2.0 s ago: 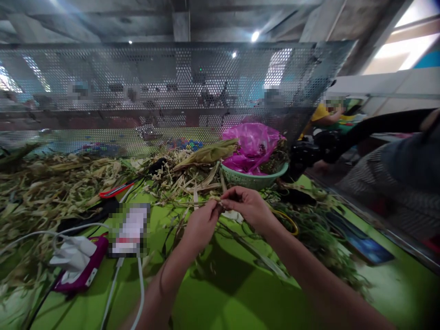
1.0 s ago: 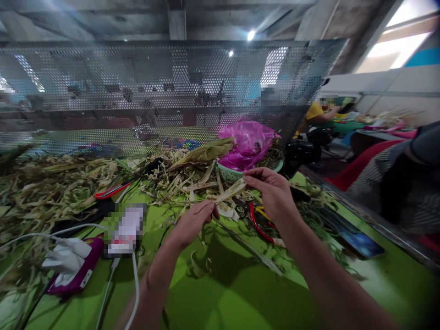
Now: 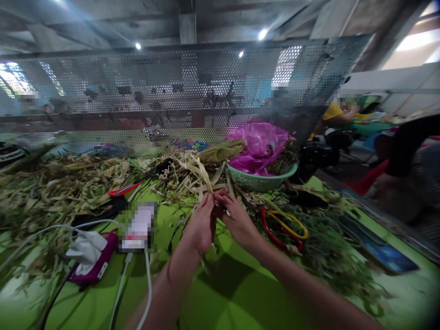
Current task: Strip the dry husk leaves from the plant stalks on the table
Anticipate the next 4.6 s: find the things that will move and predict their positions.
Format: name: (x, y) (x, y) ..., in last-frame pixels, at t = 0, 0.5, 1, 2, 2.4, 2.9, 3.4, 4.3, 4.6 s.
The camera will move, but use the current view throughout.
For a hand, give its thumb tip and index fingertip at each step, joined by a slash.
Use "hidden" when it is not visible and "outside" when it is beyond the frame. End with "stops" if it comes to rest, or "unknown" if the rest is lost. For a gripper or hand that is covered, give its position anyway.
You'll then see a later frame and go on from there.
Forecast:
bunch of pale dry husk leaves: (206, 181) (203, 180) (206, 174) (181, 171) (182, 170) (195, 174) (225, 186) (163, 167) (162, 171)
left hand: (214, 195)/(221, 197) (207, 192)/(211, 201) (212, 195)/(215, 205) (184, 184)/(185, 193) (186, 185)/(186, 193) (200, 190)/(201, 198) (223, 203)/(223, 212) (173, 182)/(170, 188) (171, 180)/(173, 189)
right hand: (214, 210)/(208, 199) (212, 212)/(214, 222) (215, 214)/(212, 223) (222, 213)/(215, 208) (225, 225)/(225, 224) (227, 216)/(227, 215) (230, 210)/(224, 206) (318, 191)/(316, 195) (361, 176)/(361, 180)

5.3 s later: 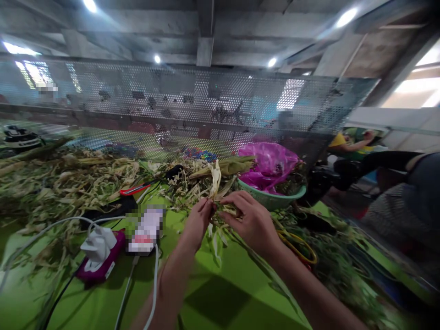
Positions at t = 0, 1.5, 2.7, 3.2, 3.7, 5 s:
bunch of pale dry husk leaves: (215, 183) (233, 193) (253, 232) (189, 170) (202, 175) (212, 181)
left hand: (216, 199)/(214, 209) (227, 209)/(228, 214) (236, 233)/(232, 238) (196, 188)/(196, 192) (201, 191)/(203, 199) (210, 195)/(210, 204)
right hand: (224, 209)/(222, 205) (227, 208)/(227, 209) (262, 200)/(261, 199) (270, 203)/(270, 206) unknown

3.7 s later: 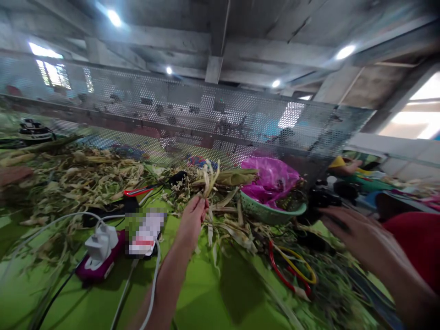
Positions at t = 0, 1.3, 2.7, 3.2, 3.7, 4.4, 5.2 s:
bunch of pale dry husk leaves: (208, 183) (217, 190) (210, 211) (214, 182) (219, 188) (227, 198) (235, 220)
left hand: (206, 198)/(207, 206) (215, 203)/(214, 212) (211, 220)/(210, 229) (207, 199)/(210, 207) unknown

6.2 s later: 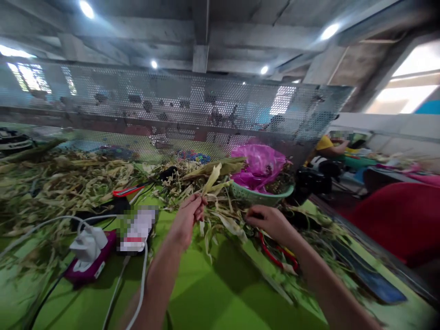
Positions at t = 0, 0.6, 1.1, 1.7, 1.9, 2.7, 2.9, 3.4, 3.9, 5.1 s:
bunch of pale dry husk leaves: (211, 186) (218, 191) (221, 196) (229, 197) (227, 202) (227, 205) (226, 206) (224, 206) (219, 206) (215, 216)
left hand: (203, 197)/(206, 203) (206, 201)/(209, 202) (208, 207)/(212, 203) (203, 202)/(205, 203) (210, 206)/(213, 209) (221, 217)/(219, 219) (219, 213)/(217, 217) (219, 208)/(216, 213) (216, 204)/(214, 210) (219, 215)/(217, 222)
right hand: (246, 216)/(250, 220) (222, 217)/(218, 205) (213, 204)/(216, 208) (224, 205)/(222, 205) (225, 210)/(220, 206) (226, 212)/(221, 209) (225, 214)/(221, 212) (223, 213)/(221, 215) (218, 211)/(222, 218) (219, 220)/(219, 219)

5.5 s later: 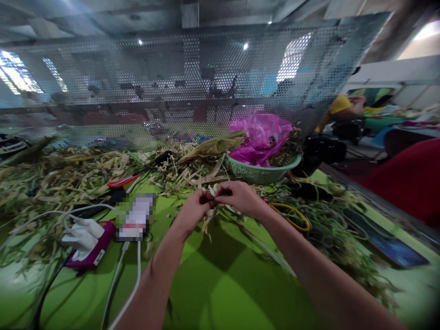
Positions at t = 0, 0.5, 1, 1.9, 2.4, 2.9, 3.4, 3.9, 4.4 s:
left hand: (219, 202)/(213, 200) (217, 204)/(214, 201) (222, 205)/(218, 203) (213, 199)/(209, 199) (211, 202)/(208, 197) (208, 200)/(207, 195) (207, 197)/(211, 195) (207, 196)/(211, 194) (207, 194)/(205, 190)
right hand: (218, 199)/(217, 200) (217, 193)/(213, 190) (211, 194)/(210, 193) (219, 197)/(215, 199) (218, 200)/(214, 201) (218, 199)/(213, 199) (214, 197)/(212, 197) (213, 197)/(210, 197) (220, 195)/(219, 195)

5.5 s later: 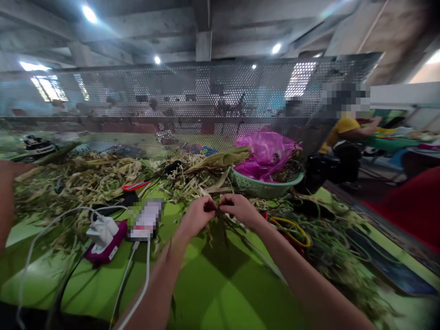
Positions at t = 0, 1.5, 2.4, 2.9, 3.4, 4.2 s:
left hand: (216, 213)/(216, 211) (213, 208)/(210, 204) (214, 212)/(211, 206) (214, 212)/(211, 205) (213, 213)/(211, 207) (213, 206)/(209, 202)

